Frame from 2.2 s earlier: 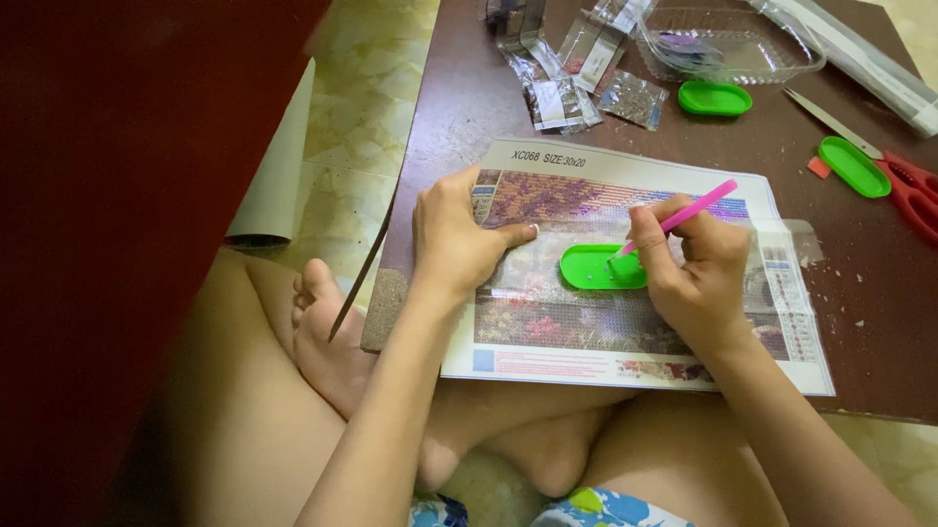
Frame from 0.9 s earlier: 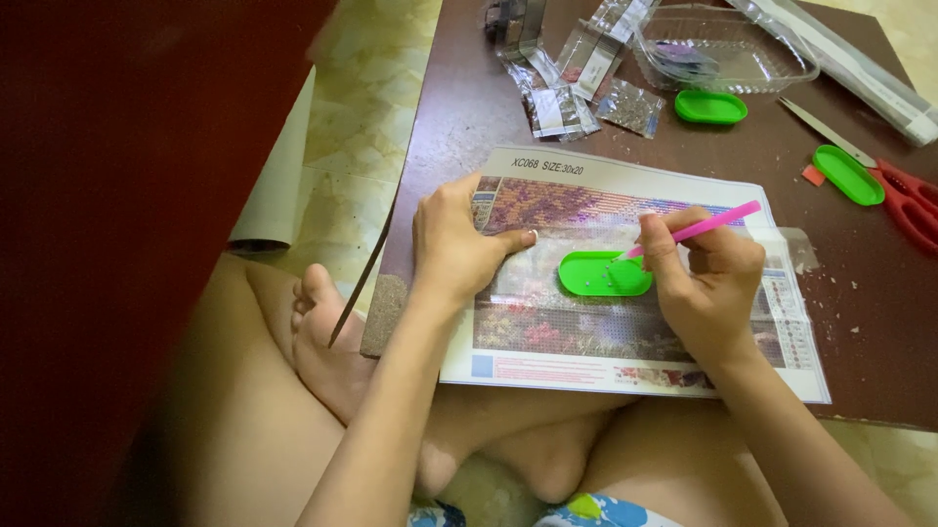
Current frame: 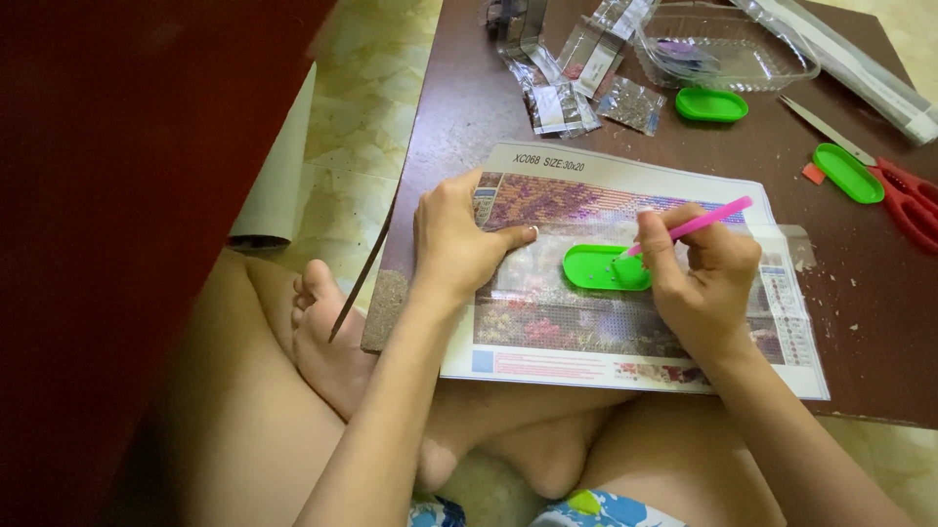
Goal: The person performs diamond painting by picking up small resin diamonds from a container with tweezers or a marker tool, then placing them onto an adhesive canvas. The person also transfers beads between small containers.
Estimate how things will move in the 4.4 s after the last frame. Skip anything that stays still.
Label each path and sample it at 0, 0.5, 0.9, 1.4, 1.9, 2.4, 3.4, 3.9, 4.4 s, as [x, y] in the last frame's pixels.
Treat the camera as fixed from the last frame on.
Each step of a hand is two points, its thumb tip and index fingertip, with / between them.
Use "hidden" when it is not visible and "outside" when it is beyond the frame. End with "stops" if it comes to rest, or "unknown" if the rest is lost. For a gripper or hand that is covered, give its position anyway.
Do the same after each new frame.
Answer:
pink diamond painting pen: [686, 228] [706, 203] [670, 194] [666, 195] [669, 195] [665, 195] [707, 216] [696, 258] [705, 246]
right hand: [645, 211]/[640, 235] [657, 195]/[658, 203] [623, 186]/[624, 201] [619, 187]/[618, 198] [622, 185]/[623, 198] [620, 184]/[620, 200] [652, 212]/[653, 203] [652, 256]/[650, 260] [658, 245]/[660, 244]

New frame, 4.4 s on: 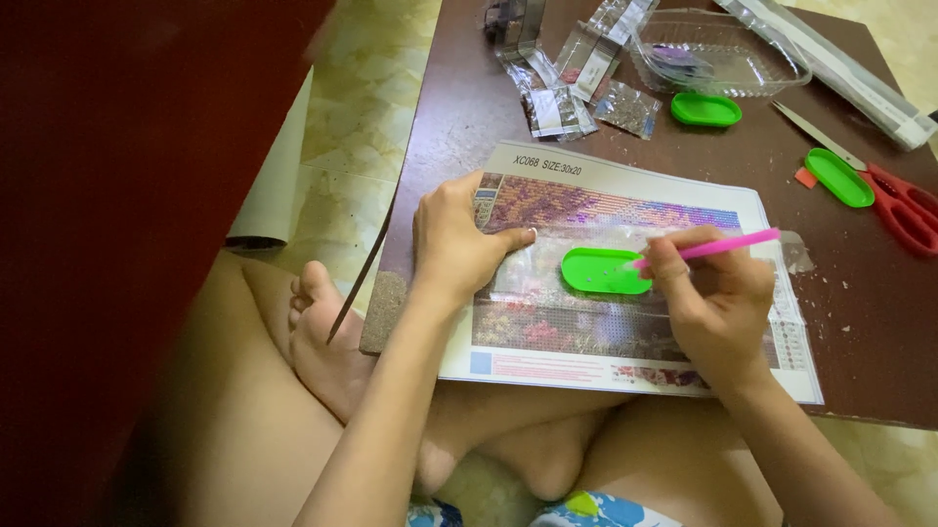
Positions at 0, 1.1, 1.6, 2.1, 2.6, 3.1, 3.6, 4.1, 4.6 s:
pink diamond painting pen: [701, 250] [660, 200] [662, 201] [686, 208] [667, 258] [660, 261] [656, 261] stops
right hand: [654, 249]/[656, 248] [613, 192]/[615, 201] [615, 192]/[616, 202] [637, 198]/[633, 210] [624, 247]/[619, 262] [612, 253]/[608, 264] [612, 254]/[610, 264] [604, 258]/[599, 274] [606, 259]/[606, 271]

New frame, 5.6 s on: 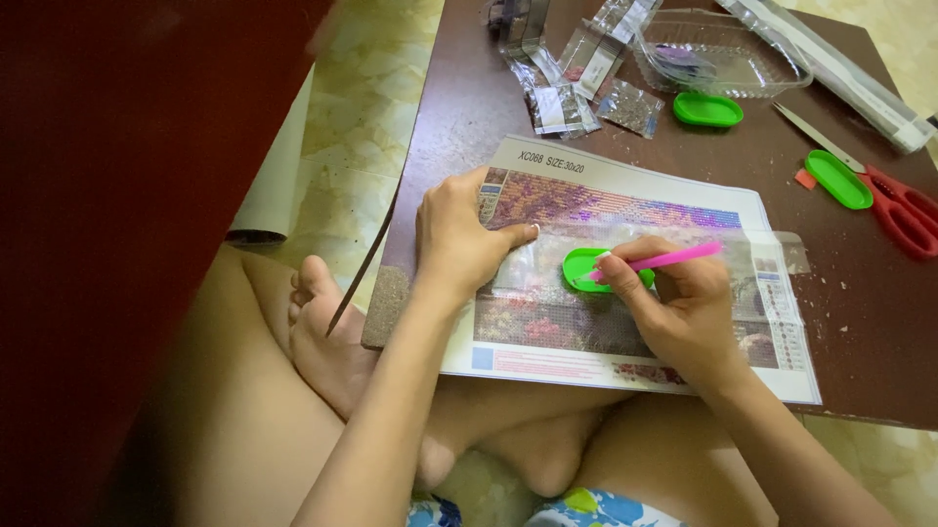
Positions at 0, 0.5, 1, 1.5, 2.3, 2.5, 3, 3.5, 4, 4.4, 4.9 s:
pink diamond painting pen: [652, 262] [664, 260] [656, 263] [654, 264] [656, 264] [656, 263] [662, 262] [656, 265] [659, 265] [659, 265] [681, 199]
right hand: [602, 259]/[601, 270] [619, 256]/[613, 271] [608, 257]/[606, 271] [606, 258]/[602, 269] [607, 262]/[605, 276] [608, 259]/[607, 275] [614, 259]/[610, 277] [610, 261]/[605, 276] [611, 258]/[608, 275] [608, 260]/[607, 276] [633, 189]/[632, 202]

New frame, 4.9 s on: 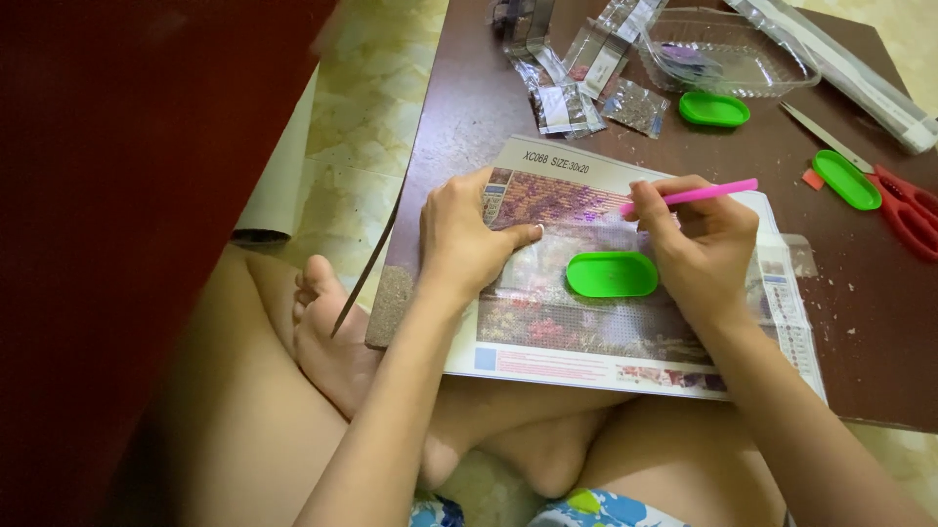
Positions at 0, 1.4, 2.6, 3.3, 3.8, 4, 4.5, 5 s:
pink diamond painting pen: [686, 196] [673, 199] [691, 252] [683, 254] [678, 256] [674, 259] [670, 264] [655, 239]
right hand: [637, 186]/[637, 199] [627, 189]/[626, 200] [650, 248]/[648, 249] [636, 243]/[631, 255] [635, 249]/[628, 260] [625, 252]/[622, 260] [612, 256]/[609, 264] [619, 225]/[608, 247]

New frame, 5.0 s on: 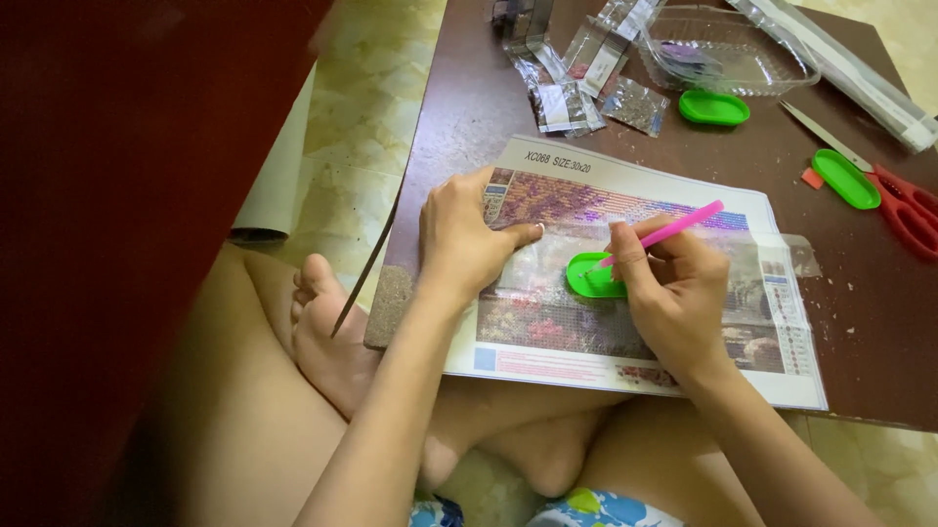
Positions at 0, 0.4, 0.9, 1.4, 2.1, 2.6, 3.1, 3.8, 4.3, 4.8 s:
pink diamond painting pen: [655, 237] [651, 241] [647, 241] [649, 240] [650, 239] [653, 240] [650, 240] [653, 243] [696, 181] [675, 182]
right hand: [620, 223]/[609, 245] [607, 229]/[601, 246] [606, 232]/[601, 243] [606, 230]/[601, 241] [608, 230]/[599, 240] [611, 230]/[603, 241] [608, 229]/[601, 244] [607, 232]/[603, 247] [654, 170]/[641, 194] [635, 174]/[626, 194]

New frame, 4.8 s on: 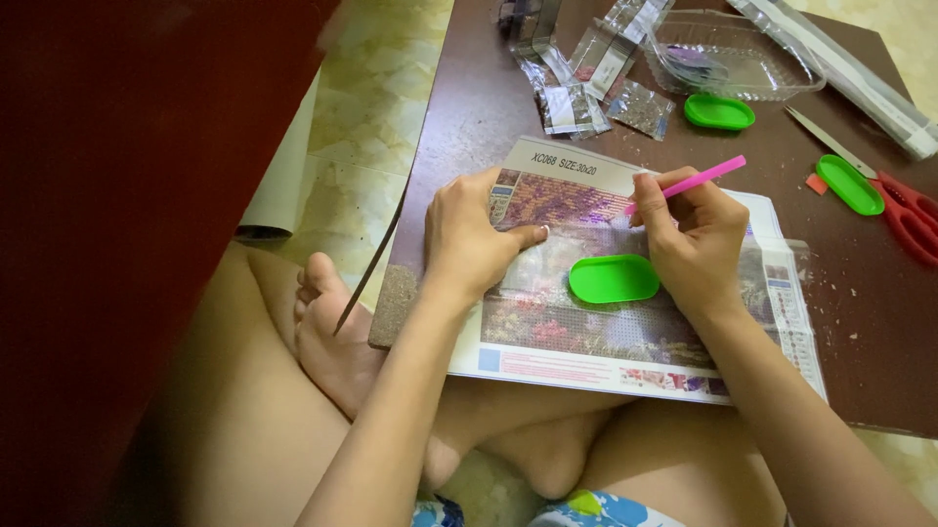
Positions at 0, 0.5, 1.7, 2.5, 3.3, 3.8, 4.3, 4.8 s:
pink diamond painting pen: [683, 184] [678, 185] [718, 221] [658, 236] [653, 247] [735, 273] [801, 252] [824, 225]
green oval bead tray: [614, 278] [614, 278] [614, 278] [614, 278] [615, 252] [695, 246] [800, 209] [800, 209]
diamond painting canvas: [638, 277] [637, 277] [640, 277] [644, 264] [632, 267] [643, 262] [627, 273] [619, 267]
left hand: [540, 239]/[523, 209] [541, 239]/[524, 208] [546, 233]/[489, 142] [561, 215]/[574, 141] [522, 193]/[510, 135] [541, 194]/[534, 129] [694, 343]/[704, 289] [612, 215]/[561, 146]
right hand: [642, 175]/[633, 195] [636, 177]/[631, 196] [658, 183]/[653, 197] [620, 202]/[619, 205] [616, 207]/[613, 208] [667, 270]/[690, 238] [779, 267]/[794, 225] [778, 235]/[801, 200]

